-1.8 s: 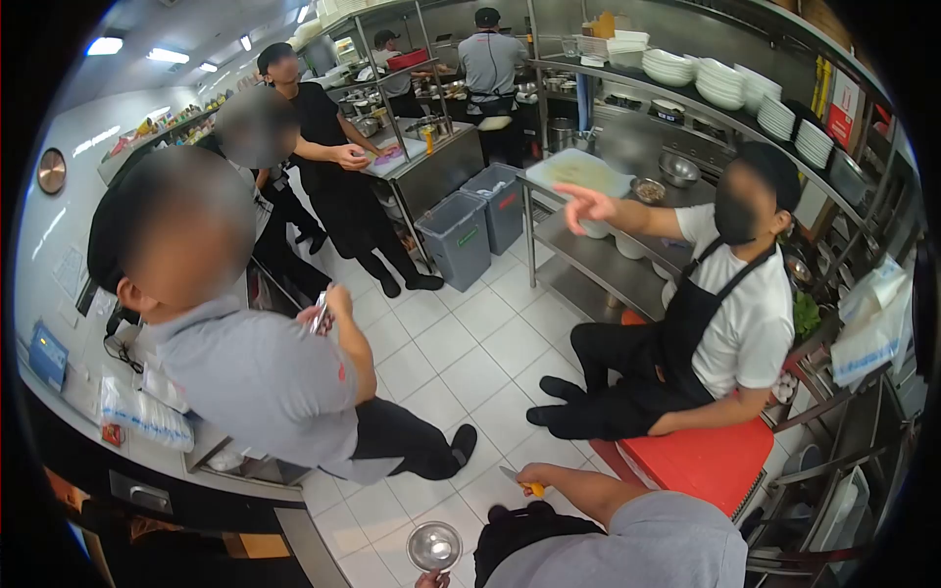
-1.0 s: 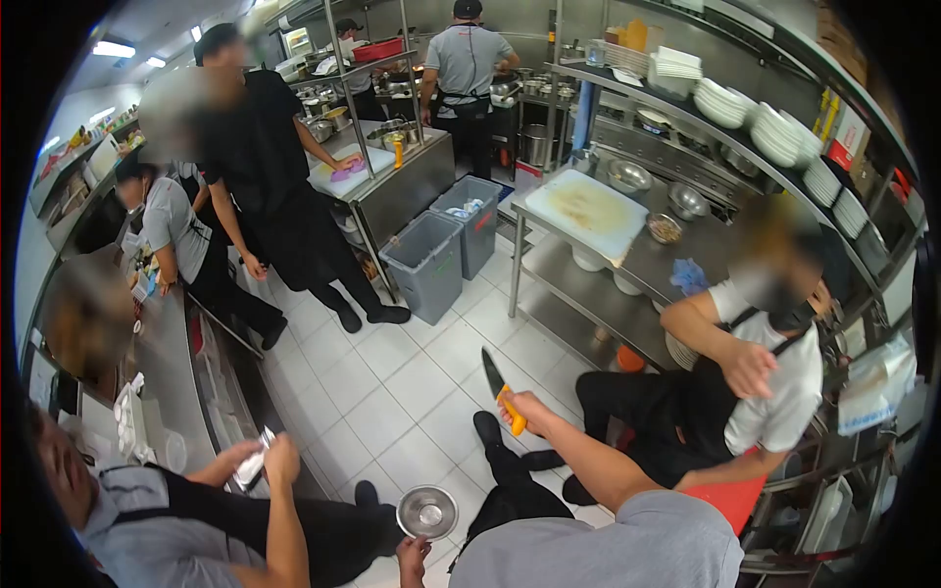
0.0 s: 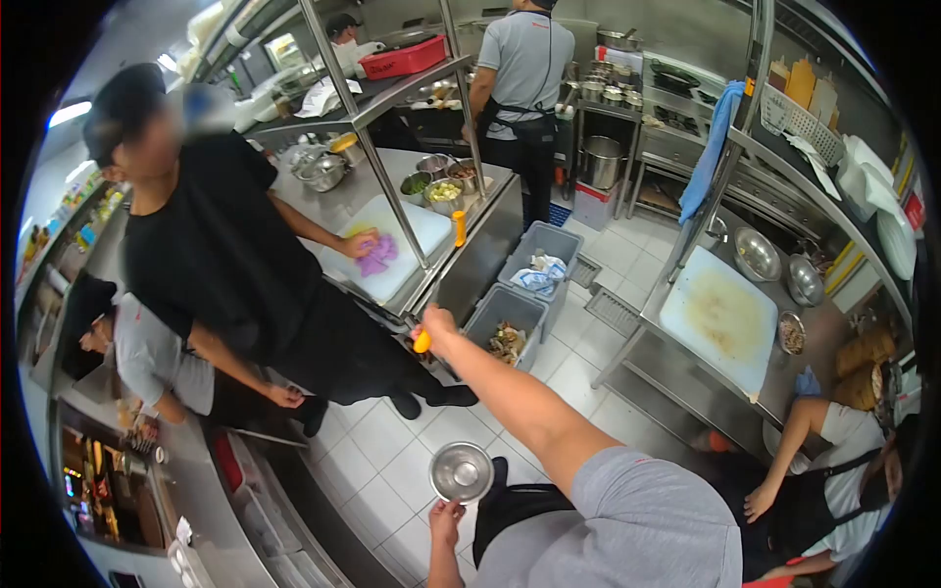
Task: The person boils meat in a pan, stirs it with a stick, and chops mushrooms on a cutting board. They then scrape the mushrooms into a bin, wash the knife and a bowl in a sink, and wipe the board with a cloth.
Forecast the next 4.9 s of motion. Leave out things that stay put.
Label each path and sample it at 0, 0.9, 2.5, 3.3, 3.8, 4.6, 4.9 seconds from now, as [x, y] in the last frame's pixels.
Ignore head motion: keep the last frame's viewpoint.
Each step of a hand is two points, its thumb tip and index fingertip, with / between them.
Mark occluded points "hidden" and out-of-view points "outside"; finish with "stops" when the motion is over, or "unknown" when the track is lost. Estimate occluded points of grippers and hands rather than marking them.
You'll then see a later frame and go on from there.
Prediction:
knife with orange handle: [426, 329] [426, 261] stops
small empty steel bowl: [462, 472] [471, 324] hidden hidden hidden hidden hidden
left hand: [457, 499]/[452, 504] [464, 336]/[461, 332] [735, 545]/[724, 546] outside outside/[600, 587] [639, 459]/[633, 454] [706, 379]/[699, 376]
right hand: [429, 300]/[420, 313] [607, 494]/[607, 495] unknown

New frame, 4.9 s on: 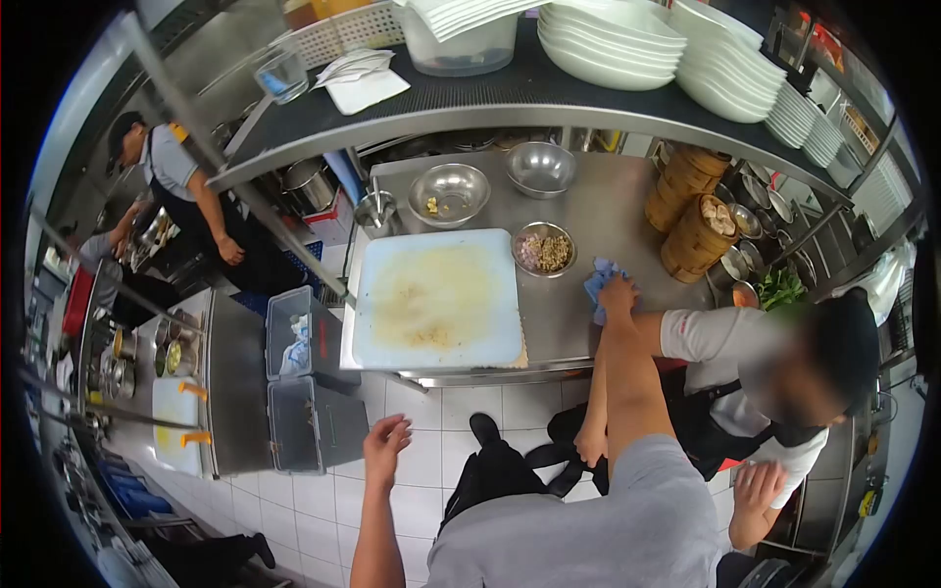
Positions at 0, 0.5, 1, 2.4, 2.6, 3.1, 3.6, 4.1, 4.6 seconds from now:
blue wiping cloth: [604, 285] [532, 306] [405, 335] [367, 294] [407, 273] [470, 318] [370, 324] [399, 301] [364, 338]
left hand: [405, 424]/[405, 417] [510, 260]/[509, 260] [301, 364]/[302, 357] [251, 413]/[254, 408] [258, 421]/[260, 416] [256, 412]/[259, 407] [254, 417]/[255, 410] [297, 399]/[298, 392] [285, 385]/[283, 379]
right hand: [605, 286]/[618, 273] [535, 307]/[544, 292] [415, 336]/[419, 316] [375, 299]/[371, 284] [404, 292]/[404, 276] [452, 327]/[464, 306] [368, 324]/[377, 308] [393, 328]/[394, 307] [365, 349]/[355, 339]

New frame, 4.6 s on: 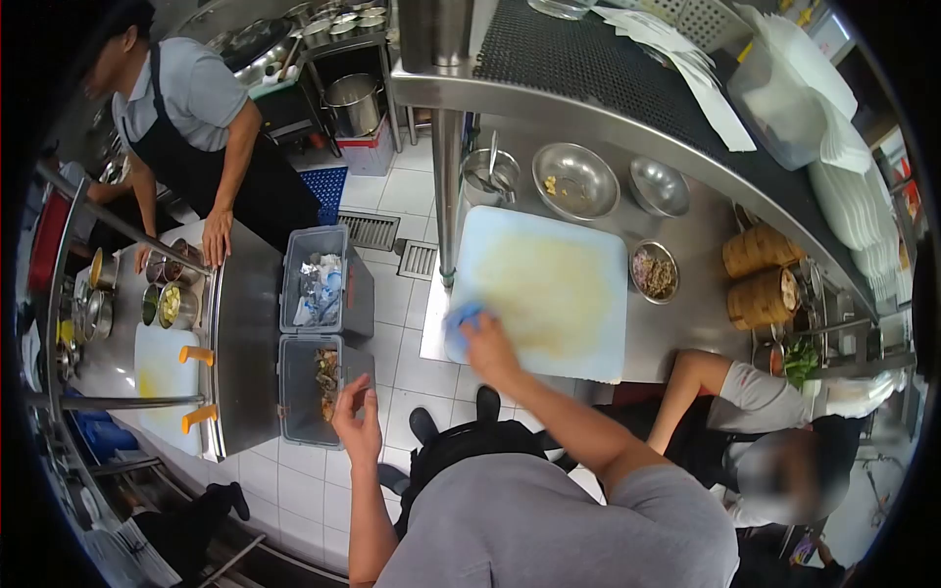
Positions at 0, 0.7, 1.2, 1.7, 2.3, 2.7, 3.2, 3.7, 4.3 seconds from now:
blue wiping cloth: [463, 329] [490, 321] [580, 338] [531, 326] [644, 249] [640, 322] [666, 309] [611, 251] [565, 300]
small steel bowl of chopped mushrooms and onion: [654, 272] [654, 272] [654, 272] [654, 272] [700, 270] stops
left hand: [371, 392]/[366, 380] [349, 407]/[347, 396] [407, 391]/[407, 379] [525, 374]/[515, 323] [641, 264]/[645, 238] [634, 326]/[635, 311] [643, 329]/[643, 285] [397, 406]/[391, 392] [357, 355]/[357, 343]
right hand: [467, 345]/[456, 332] [493, 346]/[494, 325] [561, 357]/[571, 340] [645, 308]/[643, 312] [705, 286]/[701, 288] [674, 338]/[667, 343] [676, 286]/[680, 282] [597, 259]/[602, 257] [573, 312]/[583, 292]

